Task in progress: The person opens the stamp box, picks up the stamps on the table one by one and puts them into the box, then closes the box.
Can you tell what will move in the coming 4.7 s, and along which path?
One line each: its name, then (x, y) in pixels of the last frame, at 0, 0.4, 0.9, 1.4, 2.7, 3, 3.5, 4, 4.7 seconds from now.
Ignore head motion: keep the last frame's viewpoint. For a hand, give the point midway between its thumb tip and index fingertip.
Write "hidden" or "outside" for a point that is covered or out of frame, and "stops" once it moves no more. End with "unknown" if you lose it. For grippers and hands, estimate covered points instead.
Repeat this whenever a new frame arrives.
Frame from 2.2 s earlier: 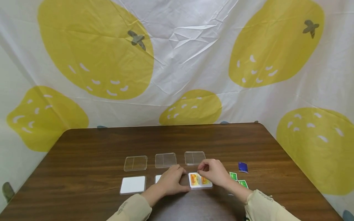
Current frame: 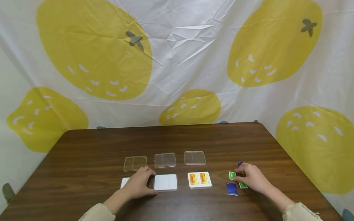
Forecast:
green stamp with white border: (233, 176) (232, 175) (232, 174) (232, 175) (230, 174) (230, 173) (226, 169) (206, 169) (177, 177)
right hand: (232, 171) (232, 172) (231, 172) (232, 169) (231, 170) (232, 168) (228, 164) (209, 163) (183, 170)

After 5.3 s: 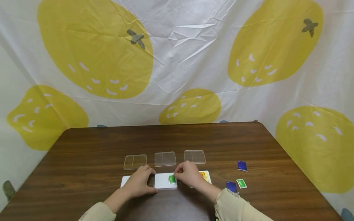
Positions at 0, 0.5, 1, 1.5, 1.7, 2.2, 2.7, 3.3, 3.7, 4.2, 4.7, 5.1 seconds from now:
right hand: (177, 171) (178, 171) (178, 172) (180, 168) (187, 167) (213, 170) (233, 173) (239, 177) (239, 178) (239, 179) (242, 178) (242, 176)

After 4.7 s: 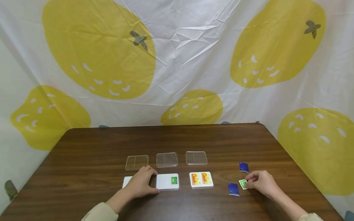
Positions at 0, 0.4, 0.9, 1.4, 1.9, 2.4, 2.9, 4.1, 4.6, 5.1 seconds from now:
green stamp with white border: (244, 184) (244, 183) (244, 183) (235, 175) (208, 170) (180, 176) (164, 179) stops
left hand: (162, 179) (162, 179) (162, 179) (162, 179) (162, 179) (162, 179) (162, 179) (162, 179) (162, 179) (147, 176)
right hand: (244, 180) (244, 177) (245, 176) (237, 169) (212, 164) (185, 169) (170, 172) (170, 173) (171, 169) (193, 167)

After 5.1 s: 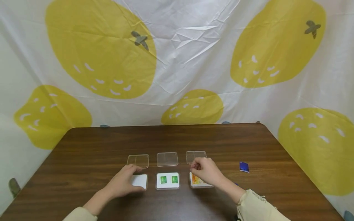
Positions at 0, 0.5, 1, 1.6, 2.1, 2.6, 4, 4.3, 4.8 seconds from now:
dark blue stamp: (234, 188) (234, 188) (234, 188) (234, 187) (234, 186) (233, 187) (195, 174) (172, 175) (143, 176)
left hand: (148, 175) (132, 180) stops
right hand: (193, 167) (224, 173) (233, 182) (233, 183) (233, 181) (235, 179) (199, 166) (177, 166) (153, 169)

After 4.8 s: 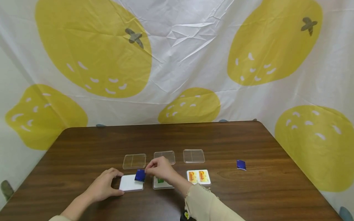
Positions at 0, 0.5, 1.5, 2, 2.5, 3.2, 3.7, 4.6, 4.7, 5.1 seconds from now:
dark blue stamp: (140, 176) (137, 181) stops
right hand: (150, 169) (146, 171) (146, 172) (147, 169) (173, 165) (234, 155) (238, 160) (242, 161) (242, 160) (238, 159)

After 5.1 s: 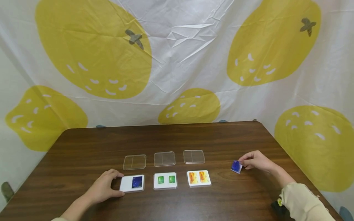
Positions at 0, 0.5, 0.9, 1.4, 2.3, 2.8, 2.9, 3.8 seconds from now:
dark blue stamp: (237, 166) (214, 162) (174, 165) (138, 174) (126, 182) stops
right hand: (238, 159) (217, 156) (181, 157) (145, 166) (133, 172) (134, 173) (134, 173) (139, 166)

